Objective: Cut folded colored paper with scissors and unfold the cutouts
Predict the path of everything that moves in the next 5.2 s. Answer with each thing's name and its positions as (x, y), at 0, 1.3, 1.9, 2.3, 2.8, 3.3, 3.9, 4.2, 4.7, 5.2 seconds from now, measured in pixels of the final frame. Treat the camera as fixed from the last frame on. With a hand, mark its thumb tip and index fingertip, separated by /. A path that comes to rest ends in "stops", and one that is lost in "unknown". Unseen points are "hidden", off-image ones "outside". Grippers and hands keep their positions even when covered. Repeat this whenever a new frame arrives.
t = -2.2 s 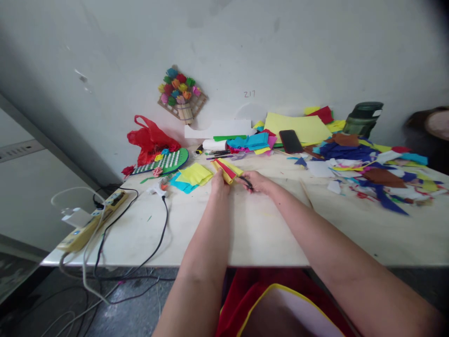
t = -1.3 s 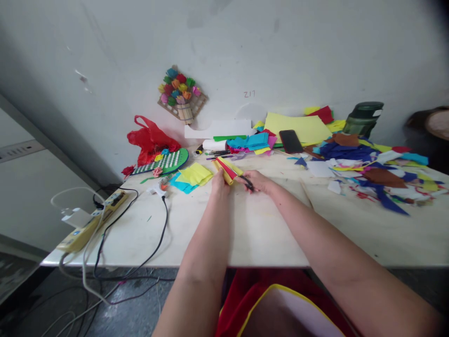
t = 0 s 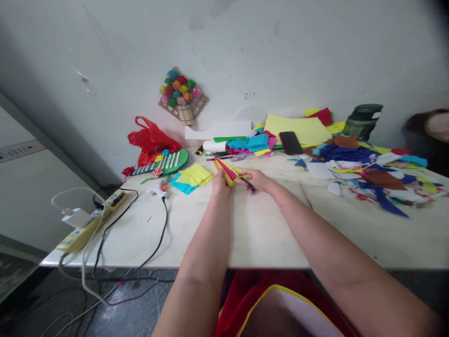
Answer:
left hand: (221, 169)/(223, 168) (225, 168)/(228, 167) (225, 168)/(228, 167) (225, 168)/(227, 167) (225, 168)/(228, 166) (229, 167)/(232, 167) (228, 167)/(231, 166) (227, 167)/(230, 166) (228, 165)/(230, 166) (227, 168)/(226, 168)
right hand: (234, 182)/(237, 177) (234, 180)/(243, 183) (234, 178)/(242, 182) (234, 179)/(243, 182) (235, 179)/(242, 183) (237, 178)/(243, 182) (237, 178)/(244, 181) (237, 178)/(242, 181) (240, 177)/(245, 183) (239, 179)/(244, 184)

